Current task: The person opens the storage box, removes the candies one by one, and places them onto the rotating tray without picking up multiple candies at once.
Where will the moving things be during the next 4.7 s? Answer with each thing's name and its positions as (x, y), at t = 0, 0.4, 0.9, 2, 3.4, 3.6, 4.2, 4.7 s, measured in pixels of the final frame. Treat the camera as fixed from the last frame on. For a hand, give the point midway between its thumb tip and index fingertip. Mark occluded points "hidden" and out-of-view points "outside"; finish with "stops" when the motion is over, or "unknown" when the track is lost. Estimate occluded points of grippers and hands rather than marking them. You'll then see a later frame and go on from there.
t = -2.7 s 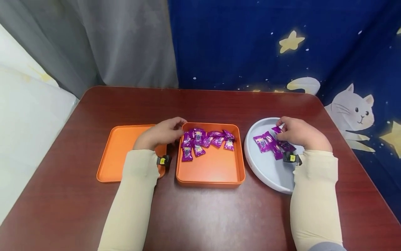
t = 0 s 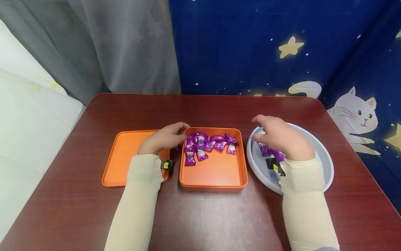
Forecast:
purple wrapped candy: (231, 139) (231, 139) hidden hidden (215, 141) stops
right hand: (249, 131) (227, 134) (216, 139) (215, 145) (212, 142) (211, 142) (211, 144) (210, 141)

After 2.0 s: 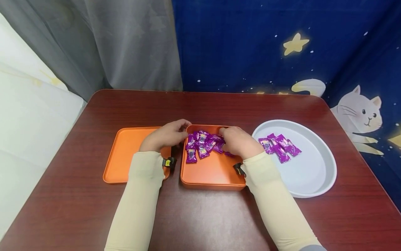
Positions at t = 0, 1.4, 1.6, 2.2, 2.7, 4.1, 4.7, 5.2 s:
purple wrapped candy: hidden (217, 139) (216, 139) (216, 138) (216, 137) (218, 135) (220, 136) (223, 133)
right hand: (217, 143) (214, 140) (213, 140) (213, 142) (212, 138) (214, 136) (216, 137) (218, 134)

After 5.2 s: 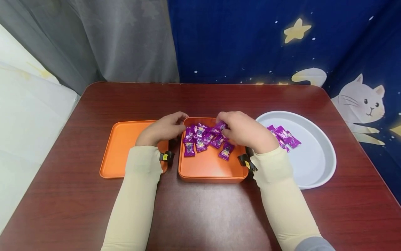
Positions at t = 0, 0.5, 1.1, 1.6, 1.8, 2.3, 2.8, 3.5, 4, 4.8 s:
purple wrapped candy: (221, 126) (238, 123) (268, 121) (272, 126) (272, 128) (265, 132) stops
right hand: (215, 128) (231, 124) (262, 122) (267, 129) (267, 131) (266, 129) (263, 123) (225, 129) (210, 137) (211, 142)

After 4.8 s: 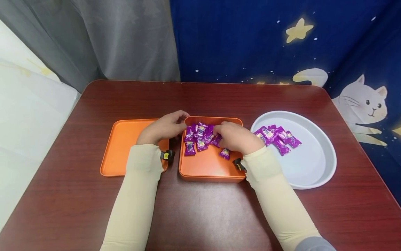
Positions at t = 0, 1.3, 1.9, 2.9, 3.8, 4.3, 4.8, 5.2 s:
purple wrapped candy: (216, 141) (217, 142) (217, 139) (223, 131) (239, 127) (247, 126) (261, 126) (272, 129)
right hand: (212, 143) (212, 147) (211, 141) (218, 133) (235, 129) (242, 128) (256, 129) (267, 134)

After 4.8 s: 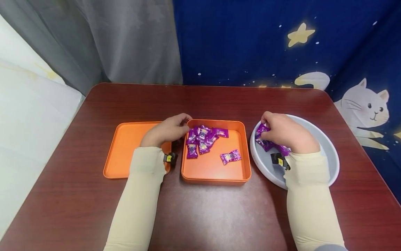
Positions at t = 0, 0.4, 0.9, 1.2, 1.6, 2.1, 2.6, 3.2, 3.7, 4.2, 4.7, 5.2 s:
purple wrapped candy: (263, 129) (273, 132) (271, 134) (271, 133) hidden hidden hidden hidden hidden hidden hidden hidden
purple wrapped candy: (230, 157) (230, 157) (230, 157) (230, 157) (230, 157) (230, 157) (230, 157) (230, 157) (227, 157) (226, 153) (224, 149) (223, 147)
right hand: (258, 131) (269, 137) (267, 138) (266, 136) (261, 129) (237, 129) (218, 137) (217, 151) (216, 149) (218, 148) (217, 145) (215, 144)

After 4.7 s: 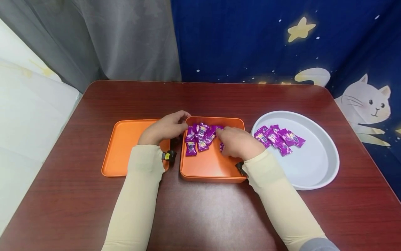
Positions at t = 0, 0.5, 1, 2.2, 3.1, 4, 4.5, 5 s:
purple wrapped candy: (223, 147) (222, 145) (219, 141) (255, 125) (283, 130) (282, 133) hidden hidden
right hand: (216, 143) (214, 142) (214, 141) (251, 125) (279, 132) (276, 132) (278, 127) (264, 123)

